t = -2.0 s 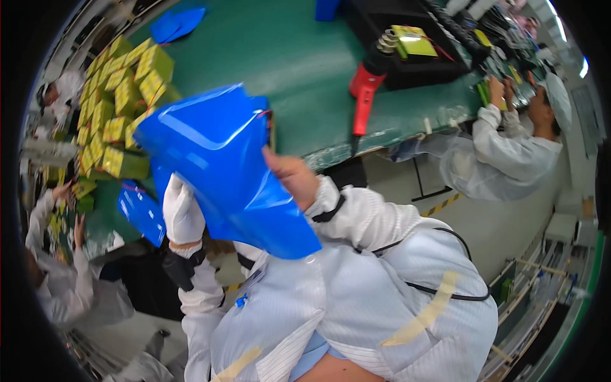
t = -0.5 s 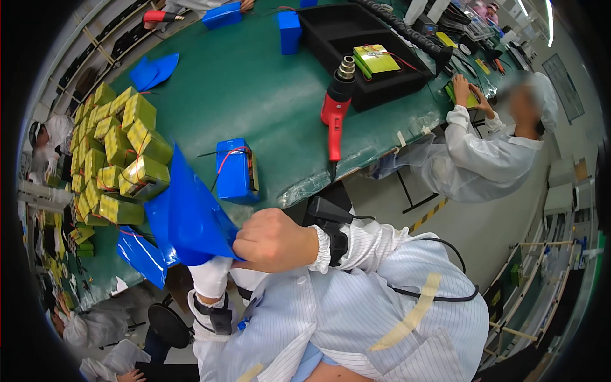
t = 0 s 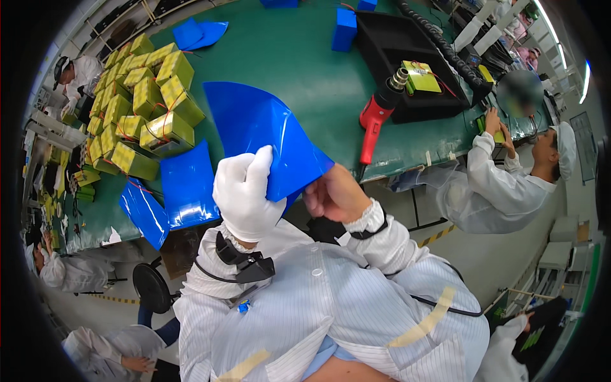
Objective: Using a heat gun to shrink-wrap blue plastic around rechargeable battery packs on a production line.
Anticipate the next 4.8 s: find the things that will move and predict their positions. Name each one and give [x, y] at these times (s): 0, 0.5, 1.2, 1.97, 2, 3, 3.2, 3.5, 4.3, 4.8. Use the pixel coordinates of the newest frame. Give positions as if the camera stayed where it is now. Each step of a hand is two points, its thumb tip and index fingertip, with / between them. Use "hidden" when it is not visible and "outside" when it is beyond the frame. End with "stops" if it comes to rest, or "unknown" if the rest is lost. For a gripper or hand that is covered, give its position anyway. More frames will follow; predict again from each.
blue shrink-wrap sleeve: [267, 138] [326, 136] hidden hidden hidden hidden hidden hidden hidden hidden
blue-wrapped battery pack with wires: [273, 148] [273, 148] [273, 148] [267, 152] [267, 150] [255, 142] [255, 142] [255, 142] [260, 150] [256, 153]
left hand: [269, 180]/[270, 147] [312, 201]/[333, 168] [328, 223]/[339, 207] [282, 130]/[285, 103] [283, 131]/[285, 108] [219, 124]/[228, 116] [222, 102]/[245, 100] [229, 134]/[239, 110] [265, 125]/[273, 113] [261, 125]/[268, 119]
right hand: [310, 162]/[306, 180] [305, 184]/[301, 172] unknown

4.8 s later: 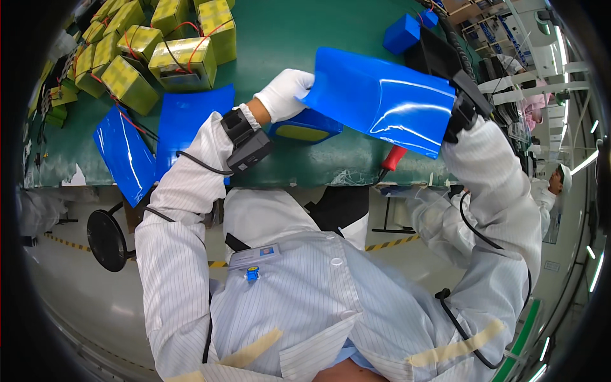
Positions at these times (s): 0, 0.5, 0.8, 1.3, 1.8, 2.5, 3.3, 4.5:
blue shrink-wrap sleeve: hidden hidden hidden [337, 86] [320, 90] [293, 87] [262, 82] [331, 83]
blue-wrapped battery pack with wires: [305, 125] [307, 124] [308, 122] [317, 130] stops
left hand: [319, 97]/[327, 93] [312, 94]/[313, 96] [301, 87]/[307, 85] [274, 100]/[289, 94] [268, 93]/[278, 97] [256, 85]/[262, 91] [255, 119]/[254, 127] [261, 97]/[260, 83]

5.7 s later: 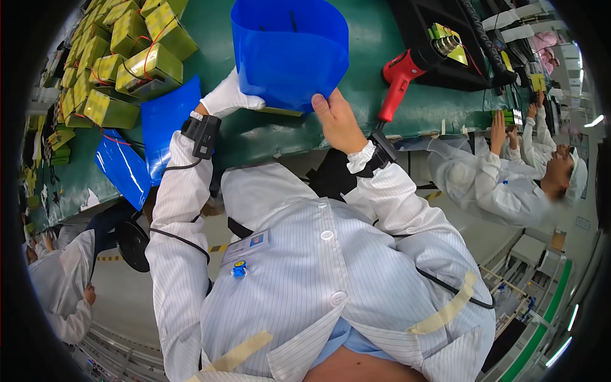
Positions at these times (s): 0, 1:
blue shrink-wrap sleeve: [289, 55] [283, 83]
left hand: [266, 105]/[263, 58] [265, 135]/[260, 99]
right hand: [311, 98]/[327, 67] [291, 132]/[302, 83]

